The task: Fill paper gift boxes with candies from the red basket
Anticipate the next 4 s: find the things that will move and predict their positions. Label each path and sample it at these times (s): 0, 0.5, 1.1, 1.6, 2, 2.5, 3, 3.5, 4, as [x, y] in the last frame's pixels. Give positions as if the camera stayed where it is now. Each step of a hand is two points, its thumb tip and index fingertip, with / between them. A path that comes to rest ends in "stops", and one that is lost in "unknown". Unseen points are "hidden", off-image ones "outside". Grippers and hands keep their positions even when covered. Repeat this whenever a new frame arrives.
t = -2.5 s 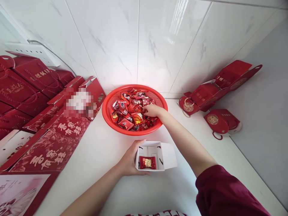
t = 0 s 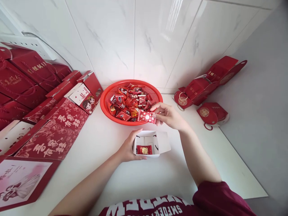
red candy packet with white dots: [147, 116] [147, 128] [143, 141] stops
right hand: [153, 115]/[151, 112] [154, 126]/[151, 125] [149, 140]/[148, 144] unknown

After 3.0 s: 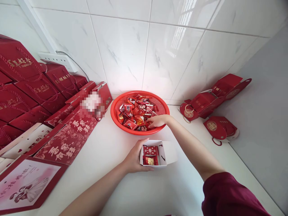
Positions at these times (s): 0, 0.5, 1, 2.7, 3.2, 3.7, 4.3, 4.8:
red paper gift box with white interior: [153, 154] [153, 154] [153, 153] [154, 153] [154, 154] [154, 154] [160, 159] [159, 157]
red candy with gold label: [150, 161] [150, 160] [150, 160] [151, 160] [151, 159] [148, 160] [159, 164] hidden
red candy packet with white dots: [150, 151] [150, 150] [150, 150] [151, 150] [150, 149] [148, 150] [158, 153] hidden
orange-red candy packet: hidden hidden hidden [154, 121] [159, 157] [162, 159] [166, 161] hidden
left hand: [152, 172]/[148, 139] [152, 172]/[148, 139] [152, 172]/[148, 139] [153, 171]/[148, 139] [153, 170]/[149, 138] [153, 171]/[148, 138] [142, 171]/[140, 146] [153, 172]/[154, 157]
right hand: [149, 128]/[146, 125] [148, 130]/[143, 129] [147, 119]/[146, 121] [160, 118]/[155, 117] [160, 150]/[161, 155] unknown

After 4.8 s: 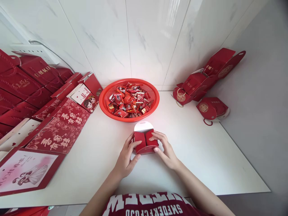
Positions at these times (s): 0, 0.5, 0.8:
left hand: [140, 154]/[141, 141] [132, 149]/[138, 142] [134, 150]/[137, 142]
right hand: [154, 150]/[152, 135] [147, 153]/[151, 133] [149, 155]/[151, 141]

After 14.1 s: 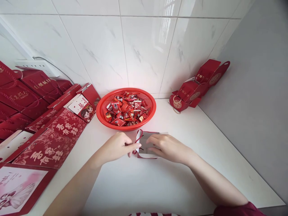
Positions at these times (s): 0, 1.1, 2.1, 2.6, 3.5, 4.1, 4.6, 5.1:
red gift box with gold emblem and cord handles: [148, 145] [138, 145] [143, 146] [142, 150] [147, 150] [142, 147] [140, 146] [140, 145]
right hand: [151, 148]/[147, 145] [160, 147]/[148, 153] [160, 145]/[153, 152] [155, 151]/[149, 154] [148, 134]/[146, 138] [153, 126]/[147, 133] [141, 100]/[137, 99] [129, 119]/[130, 117]

